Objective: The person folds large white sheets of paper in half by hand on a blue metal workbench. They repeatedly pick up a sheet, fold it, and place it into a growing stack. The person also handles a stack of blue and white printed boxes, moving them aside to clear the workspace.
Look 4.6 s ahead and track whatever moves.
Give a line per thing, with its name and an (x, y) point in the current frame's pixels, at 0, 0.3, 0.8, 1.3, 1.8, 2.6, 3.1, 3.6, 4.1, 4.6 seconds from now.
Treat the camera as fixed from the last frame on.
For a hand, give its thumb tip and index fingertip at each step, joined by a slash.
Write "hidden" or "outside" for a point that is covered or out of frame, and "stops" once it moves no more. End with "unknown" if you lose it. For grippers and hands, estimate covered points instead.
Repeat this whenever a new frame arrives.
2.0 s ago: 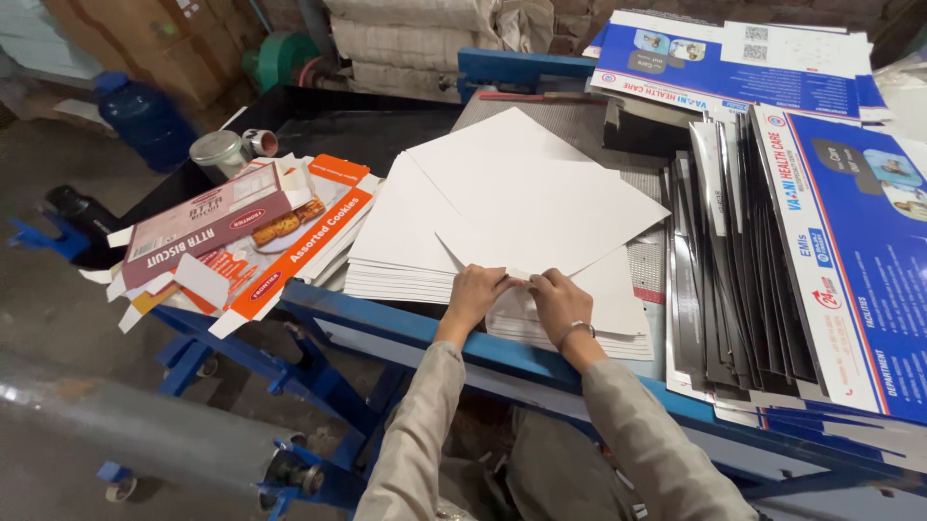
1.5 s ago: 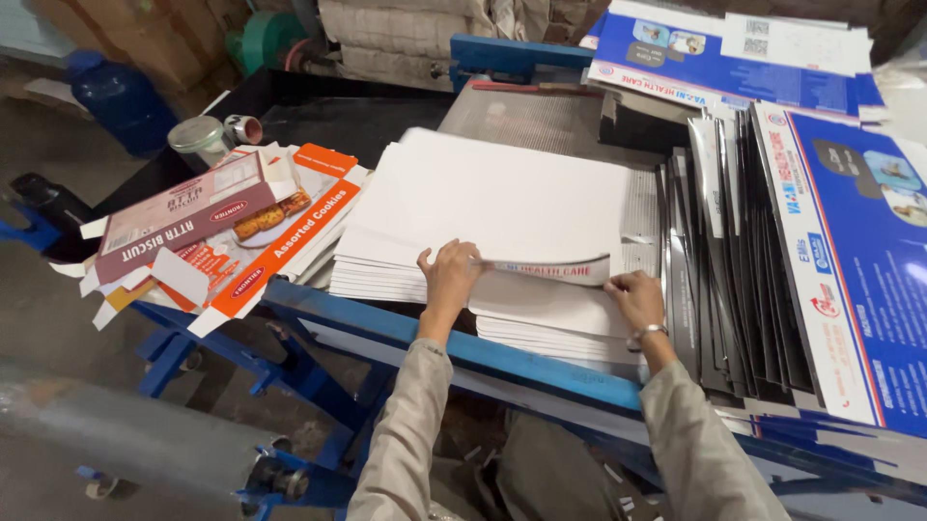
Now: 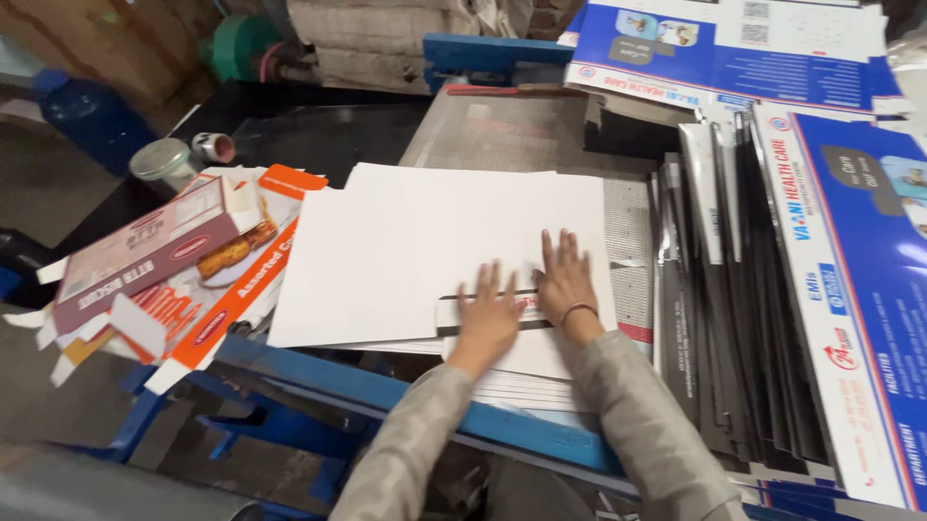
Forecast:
white folder sheet with printed flap: (435, 263) (441, 263) (453, 252) (457, 261) (479, 149) hidden hidden hidden hidden hidden
left hand: (519, 300)/(510, 270) (527, 272)/(515, 246) (469, 293)/(450, 266) (514, 332)/(516, 319) (426, 279)/(369, 273) (470, 311)/(445, 285) (481, 322)/(453, 291) (506, 355)/(490, 302) (476, 356)/(481, 308) (478, 307)/(457, 280)
right hand: (539, 273)/(549, 233) (557, 284)/(552, 237) (545, 357)/(546, 318) (557, 348)/(542, 325) (702, 280)/(685, 262) outside (828, 372)/(830, 336) (594, 401)/(559, 337) (592, 326)/(595, 327) (517, 303)/(510, 267)

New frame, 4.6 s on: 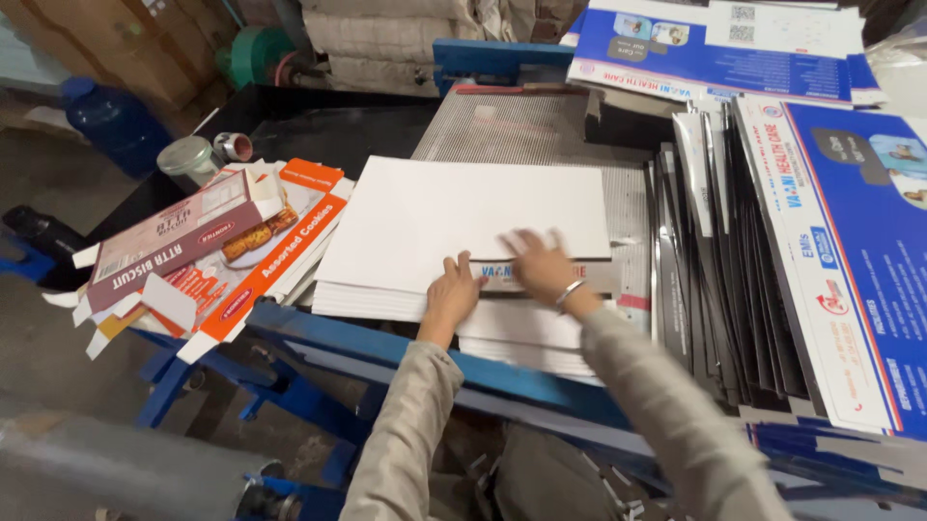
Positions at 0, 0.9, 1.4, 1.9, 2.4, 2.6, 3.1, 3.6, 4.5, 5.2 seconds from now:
white folder sheet with printed flap: (471, 229) (464, 219) (478, 225) (497, 185) (530, 183) (531, 182) (534, 176) stops
left hand: (482, 279)/(463, 254) (553, 264)/(539, 240) (460, 263)/(434, 258) (448, 231)/(426, 234) (505, 286)/(501, 280) (500, 301)/(493, 284) (489, 318)/(484, 273) (499, 284)/(498, 276) (506, 281)/(500, 283) (500, 282)/(497, 286)
right hand: (519, 273)/(512, 241) (559, 265)/(571, 238) (569, 284)/(590, 273) (545, 278)/(538, 276) (515, 294)/(507, 293) (506, 292)/(508, 286) (513, 294)/(509, 283) (511, 269)/(506, 263) (508, 275)/(502, 267) (505, 276)/(511, 273)

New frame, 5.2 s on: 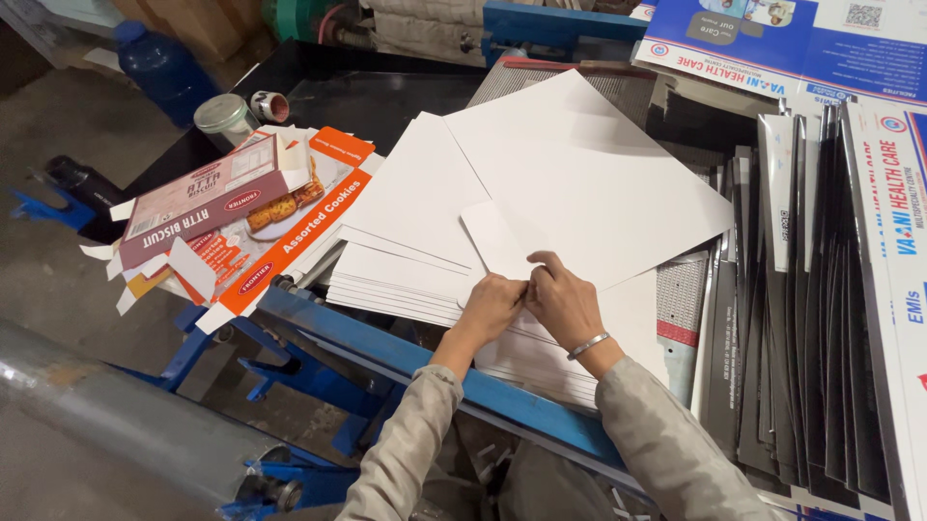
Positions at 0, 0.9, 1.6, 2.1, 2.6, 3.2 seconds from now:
white folder sheet with printed flap: (577, 182) (555, 232) (497, 229) (484, 227) (493, 228) (502, 213)
left hand: (527, 294)/(523, 297) (590, 340)/(567, 340) (495, 283)/(470, 261) (484, 308)/(490, 260) (511, 287)/(501, 256) (494, 252)/(478, 228)
right hand: (533, 291)/(539, 289) (602, 356)/(607, 345) (624, 319)/(633, 325) (456, 292)/(471, 251) (572, 270)/(592, 232) (564, 302)/(581, 265)

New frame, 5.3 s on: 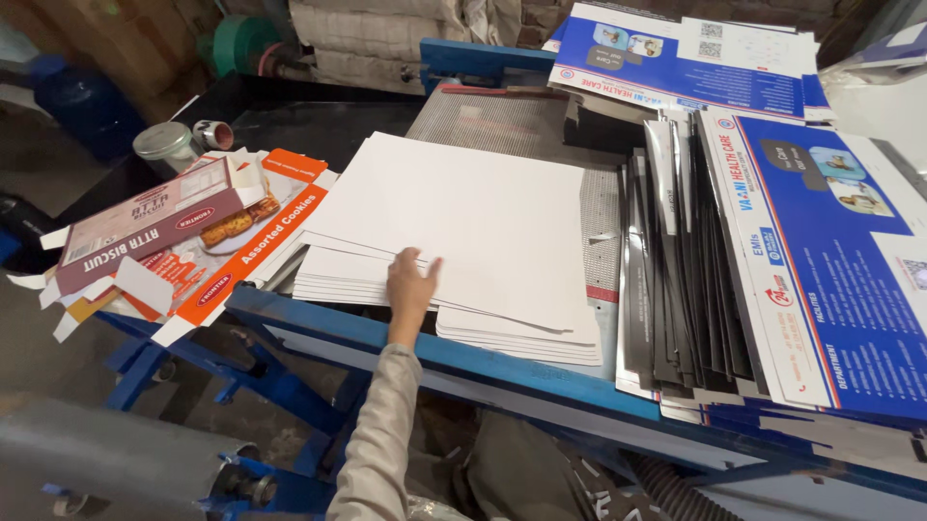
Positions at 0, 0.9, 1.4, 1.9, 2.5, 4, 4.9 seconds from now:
white folder sheet with printed flap: (456, 224) (448, 206) (426, 220) (441, 216) (440, 210) (518, 169) (513, 170)
left hand: (442, 262)/(420, 253) (472, 296)/(458, 250) (464, 277)/(439, 265) (476, 256)/(459, 236) (446, 234)/(427, 214) (451, 242)/(434, 221) (460, 294)/(449, 246)
right hand: (848, 238)/(862, 234) (554, 281)/(554, 278) (555, 251)/(534, 213) (499, 253)/(501, 238) (540, 234)/(558, 206) (474, 276)/(468, 277) (481, 274)/(478, 267)

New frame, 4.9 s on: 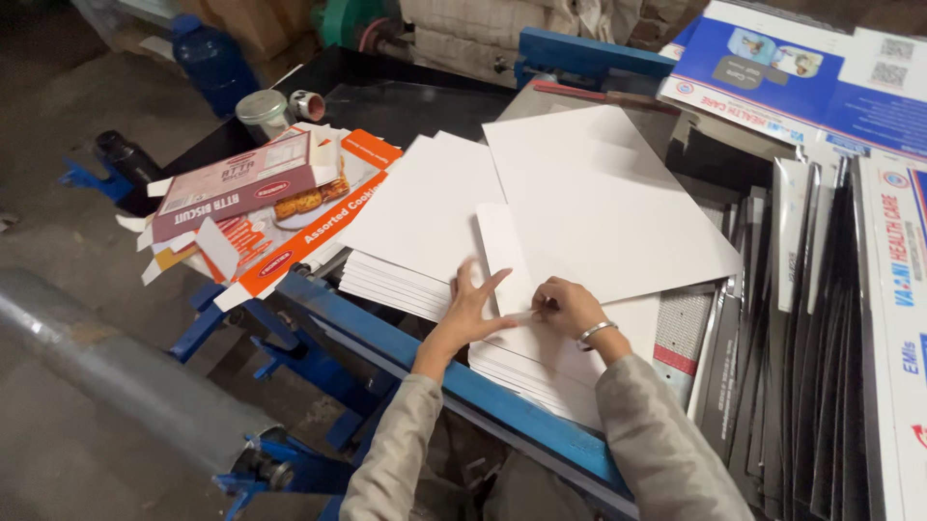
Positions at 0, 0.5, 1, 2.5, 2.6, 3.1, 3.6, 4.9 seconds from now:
white folder sheet with printed flap: (601, 207) (602, 206) (580, 203) (566, 196) (566, 195) (556, 194) (547, 197) (533, 238)
left hand: (509, 332)/(510, 277) (520, 308)/(516, 297) (515, 305)/(507, 308) (514, 300)/(517, 296) (513, 301)/(516, 299) (517, 297)/(512, 298) (515, 299)/(513, 299) (525, 342)/(528, 323)
right hand: (538, 313)/(537, 305) (521, 303)/(521, 296) (512, 312)/(521, 309) (520, 295)/(525, 294) (519, 299)/(525, 300) (534, 285)/(533, 280) (519, 297)/(523, 296) (573, 359)/(574, 355)

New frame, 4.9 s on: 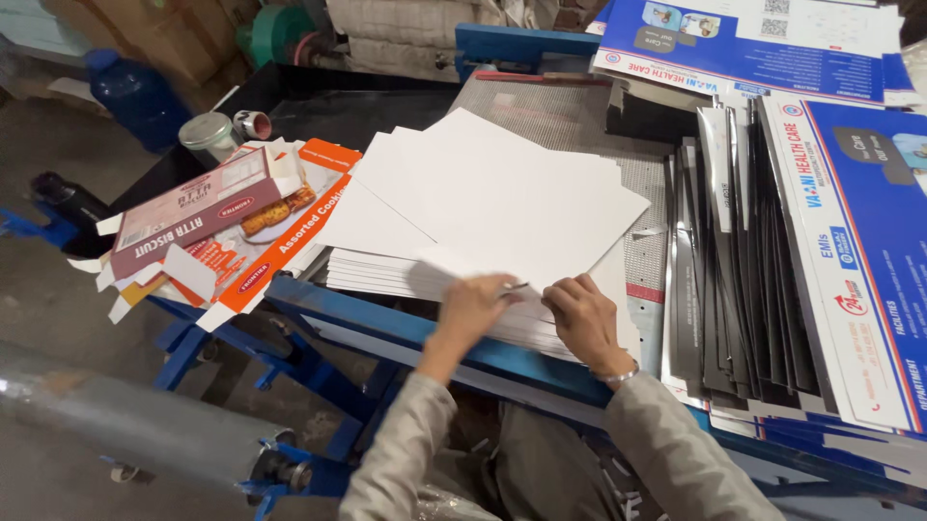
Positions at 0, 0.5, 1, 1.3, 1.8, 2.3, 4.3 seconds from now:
white folder sheet with printed flap: (495, 203) (469, 216) (458, 209) (466, 209) (471, 211) (477, 217) hidden
left hand: (506, 294)/(506, 279) (485, 267)/(472, 241) (488, 275)/(486, 243) (484, 267)/(486, 245) (537, 247)/(529, 223) (492, 280)/(475, 248) (507, 332)/(493, 265)
right hand: (550, 299)/(550, 296) (580, 291)/(585, 293) (464, 289)/(471, 253) (520, 265)/(537, 223) (559, 252)/(568, 219) (555, 306)/(559, 282) (809, 311)/(863, 252)

